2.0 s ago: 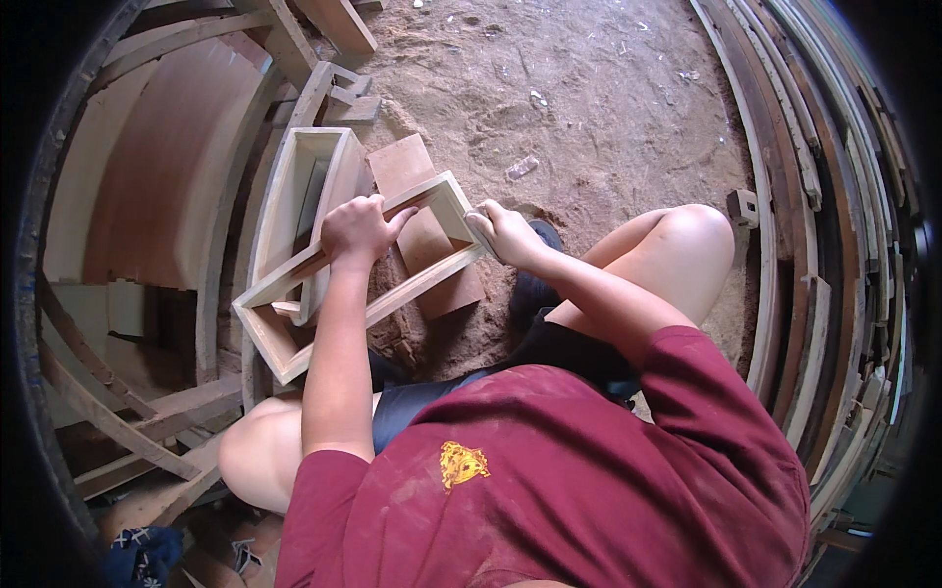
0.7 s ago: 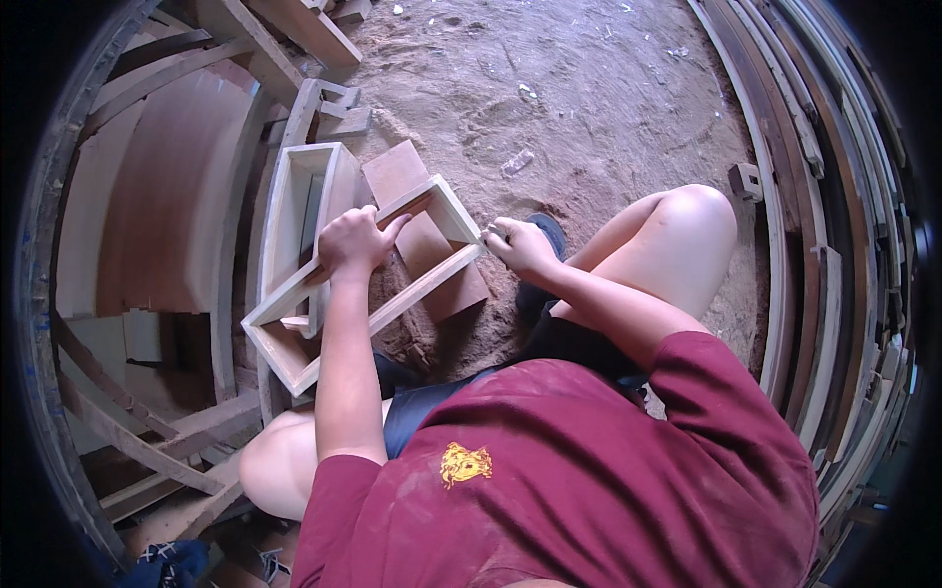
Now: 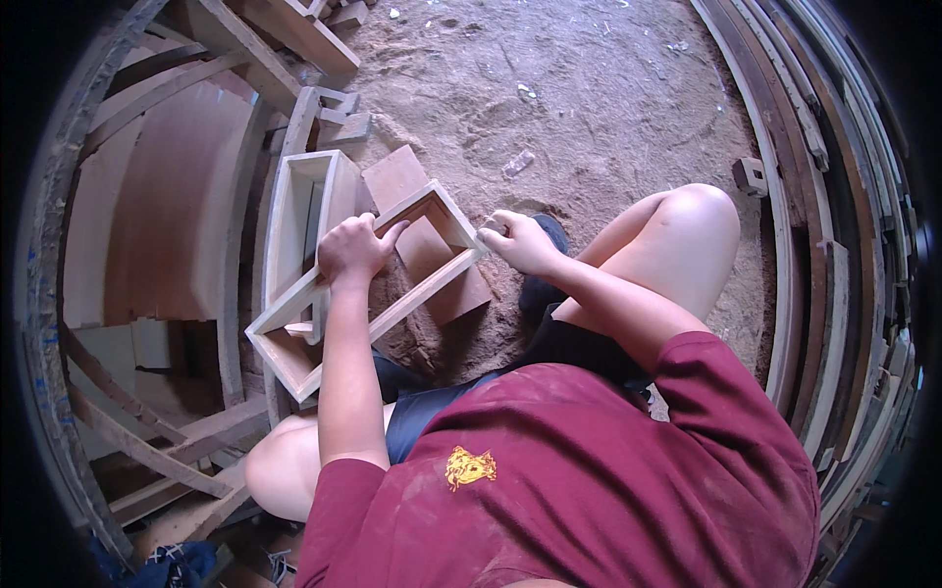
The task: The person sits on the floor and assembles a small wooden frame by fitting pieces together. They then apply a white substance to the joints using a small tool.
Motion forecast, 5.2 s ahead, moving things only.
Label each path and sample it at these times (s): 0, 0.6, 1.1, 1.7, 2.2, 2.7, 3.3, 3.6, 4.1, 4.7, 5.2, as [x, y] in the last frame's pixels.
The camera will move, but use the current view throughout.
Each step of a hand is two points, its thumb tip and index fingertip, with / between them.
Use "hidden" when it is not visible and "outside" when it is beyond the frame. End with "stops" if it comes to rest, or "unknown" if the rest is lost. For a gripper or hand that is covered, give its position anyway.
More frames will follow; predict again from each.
folded piece of brown sandpaper: [492, 226] [486, 224] [488, 229] [454, 196] [462, 188] [468, 188] [471, 184] [469, 186] [474, 191] [428, 177] [443, 171]
left hand: [407, 224]/[368, 234] [408, 223]/[370, 231] [410, 225]/[372, 234] [412, 226]/[380, 234] [416, 225]/[383, 234] stops
right hand: [485, 230]/[490, 228] [478, 234]/[492, 231] [477, 236]/[489, 229] [443, 171]/[455, 179] [450, 175]/[465, 176] [453, 182]/[469, 183] [458, 182]/[472, 180] [455, 182]/[465, 178] [461, 184]/[470, 180] [428, 174]/[430, 179] [435, 178]/[433, 167]

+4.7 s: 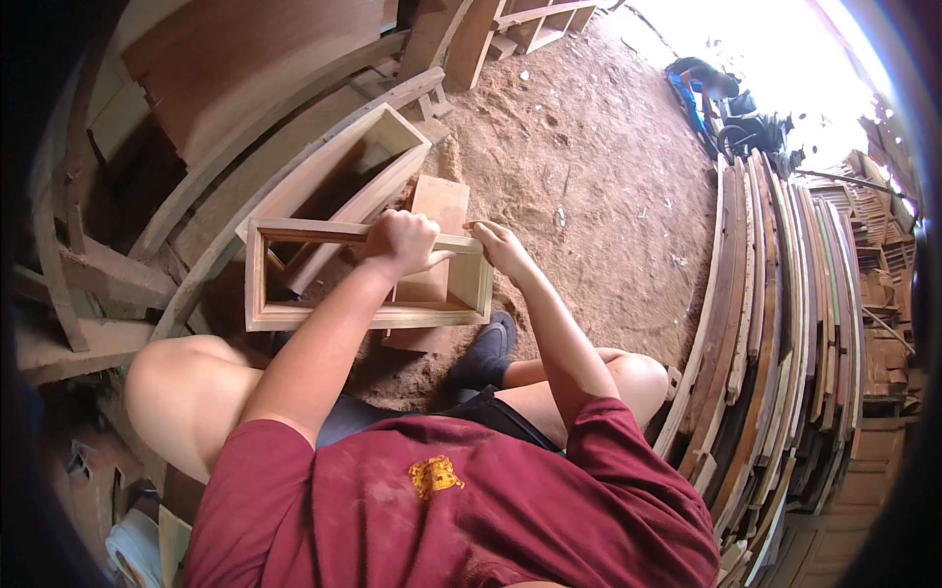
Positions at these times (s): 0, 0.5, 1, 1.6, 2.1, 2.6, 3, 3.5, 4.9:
folded piece of brown sandpaper: [473, 226] [491, 234] [477, 236] [523, 242] [477, 231] [508, 219] [490, 224] [488, 238] [493, 266]
right hand: [478, 225]/[470, 228] [483, 234]/[485, 224] [482, 255]/[483, 226] [532, 258]/[517, 239] [481, 245]/[477, 236] [509, 227]/[510, 226] [493, 237]/[492, 223] [504, 246]/[496, 230] [491, 267]/[498, 278]

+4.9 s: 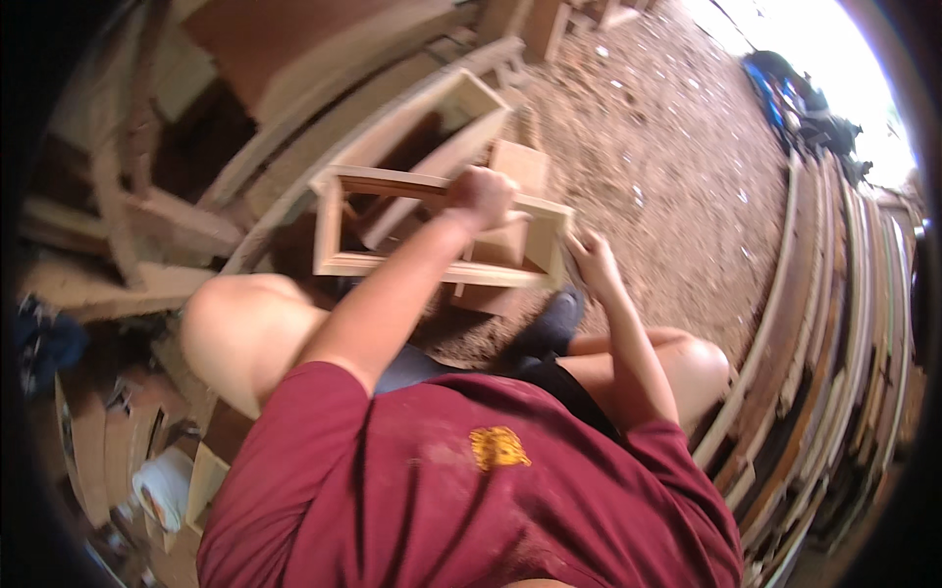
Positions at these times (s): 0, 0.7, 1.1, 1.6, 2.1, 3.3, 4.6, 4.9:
rectangular wooden box frame: [442, 231] [449, 213] [474, 231] [519, 223] [489, 221] [498, 222] [501, 229] [507, 230]
folded piece of brown sandpaper: [574, 238] [562, 229] [615, 228] [653, 236] [537, 235] [526, 237] [538, 243] [546, 239]
left hand: [531, 222]/[504, 200] [497, 283]/[485, 252] [516, 274]/[492, 238] [528, 165]/[511, 174] [483, 159]/[473, 182] [499, 231]/[494, 165] [482, 218]/[466, 194] [486, 218]/[472, 193]
right hand: [572, 238]/[577, 251] [558, 221]/[571, 228] [631, 204]/[624, 220] [674, 213]/[658, 219] [521, 231]/[527, 241] [511, 238]/[516, 248] [547, 223]/[533, 227] [552, 222]/[542, 225]

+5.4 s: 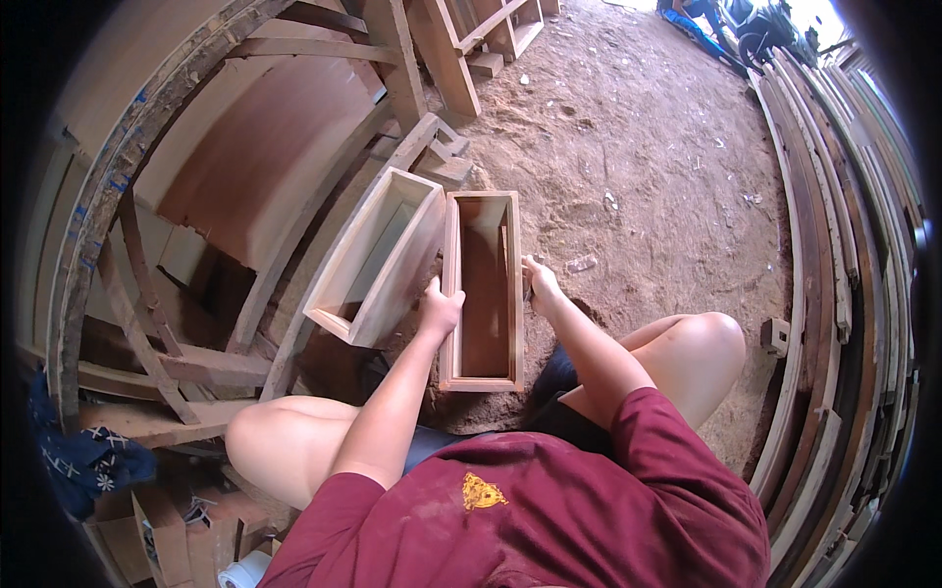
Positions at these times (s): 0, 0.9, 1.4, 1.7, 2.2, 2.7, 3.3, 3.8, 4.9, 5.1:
rectangular wooden box frame: [481, 293] [497, 290] [492, 297] [492, 300] [492, 299] [490, 299] [469, 286] [461, 289] stops
folded piece of brown sandpaper: [527, 275] [545, 250] [475, 228] [470, 232] [470, 234] [472, 231] [590, 210] [545, 214] [531, 258] [529, 265]
left hand: [460, 292]/[438, 278] [481, 291]/[454, 275] [467, 299]/[451, 280] [468, 302]/[456, 293] [466, 305]/[451, 280] [469, 300]/[454, 291] [444, 282]/[433, 261] [418, 262]/[411, 261] [279, 337]/[277, 344] [284, 351]/[281, 350]
right hand: [526, 255]/[513, 258] [539, 240]/[542, 244] [475, 226]/[475, 216] [476, 241]/[468, 223] [475, 244]/[469, 228] [482, 236]/[473, 221] [593, 216]/[588, 209] [541, 233]/[540, 206] [525, 275]/[526, 275] [529, 271]/[531, 271]

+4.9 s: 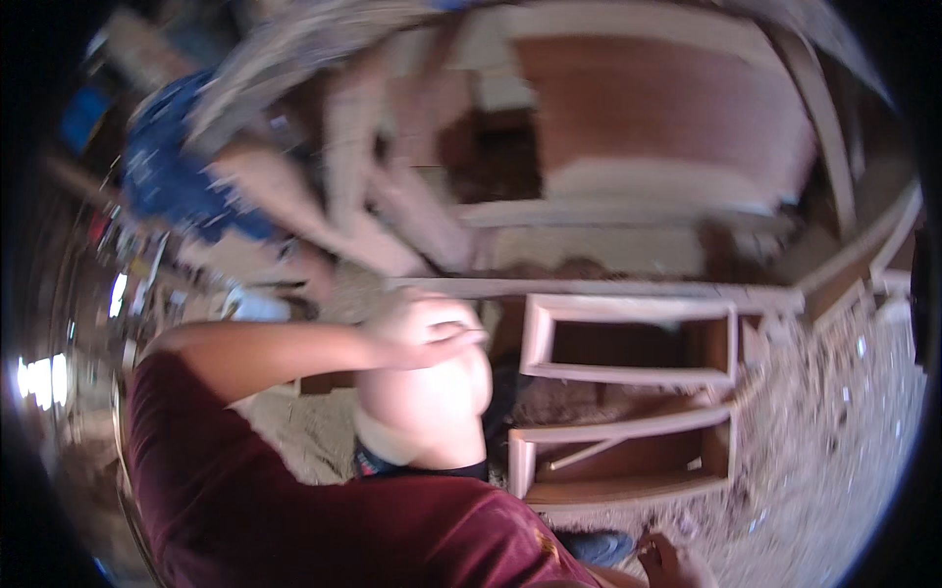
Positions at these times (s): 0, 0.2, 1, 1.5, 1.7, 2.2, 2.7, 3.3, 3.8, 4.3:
left hand: [475, 336]/[468, 332] [464, 346]/[463, 339] [486, 365]/[481, 344] [317, 386]/[269, 276] [227, 502]/[222, 478] outside outside unknown
right hand: [643, 550]/[647, 543] [651, 546]/[654, 540] [641, 511]/[648, 507] [730, 582]/[715, 562] outside outside [262, 531]/[285, 539] [175, 526]/[184, 534] outside outside

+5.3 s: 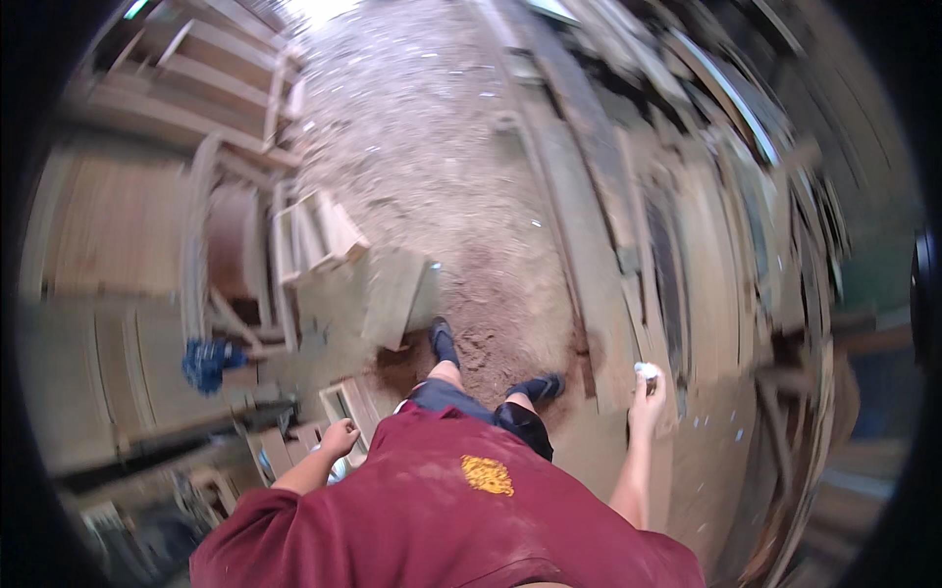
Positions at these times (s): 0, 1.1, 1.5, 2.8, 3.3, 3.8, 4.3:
rectangular wooden box frame: [336, 226] [336, 226] [336, 226] [336, 226] [336, 226] [336, 226] [326, 248]
folded piece of brown sandpaper: hidden hidden hidden hidden [324, 185] [305, 194] [315, 186]
small white glue bottle: [646, 370] [433, 166] [392, 124] [260, 128] [310, 174] [293, 179] [297, 170]
left hand: [359, 431]/[354, 431] [339, 315]/[346, 316] [290, 275]/[295, 284] [312, 268]/[317, 273] [296, 223]/[297, 230] [317, 246]/[308, 249] [314, 262]/[313, 253]
right hand: [640, 375]/[645, 367] [438, 172]/[444, 164] [397, 132]/[402, 126] [263, 132]/[269, 126] [316, 176]/[317, 174] [294, 179]/[295, 178] [298, 171]/[299, 169]

